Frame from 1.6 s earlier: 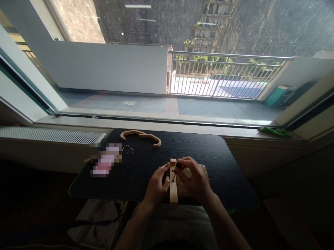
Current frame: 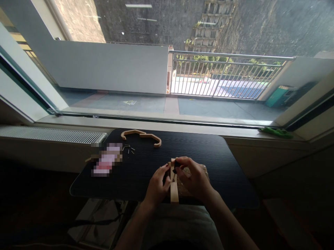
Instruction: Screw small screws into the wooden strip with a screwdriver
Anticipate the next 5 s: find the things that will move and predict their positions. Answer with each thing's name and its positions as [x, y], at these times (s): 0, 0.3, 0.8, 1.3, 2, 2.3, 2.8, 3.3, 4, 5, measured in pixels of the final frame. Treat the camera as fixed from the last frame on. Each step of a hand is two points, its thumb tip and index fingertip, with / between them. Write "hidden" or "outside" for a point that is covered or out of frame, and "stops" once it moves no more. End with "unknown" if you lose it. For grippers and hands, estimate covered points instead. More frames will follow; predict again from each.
right hand: [178, 168]/[175, 163] [181, 168]/[178, 163] [175, 169]/[174, 164] [178, 168]/[174, 160] [175, 168]/[173, 161] [176, 168]/[174, 161] [177, 168]/[173, 162] [174, 167]/[174, 163] [178, 169]/[173, 163] [173, 172]/[167, 164]

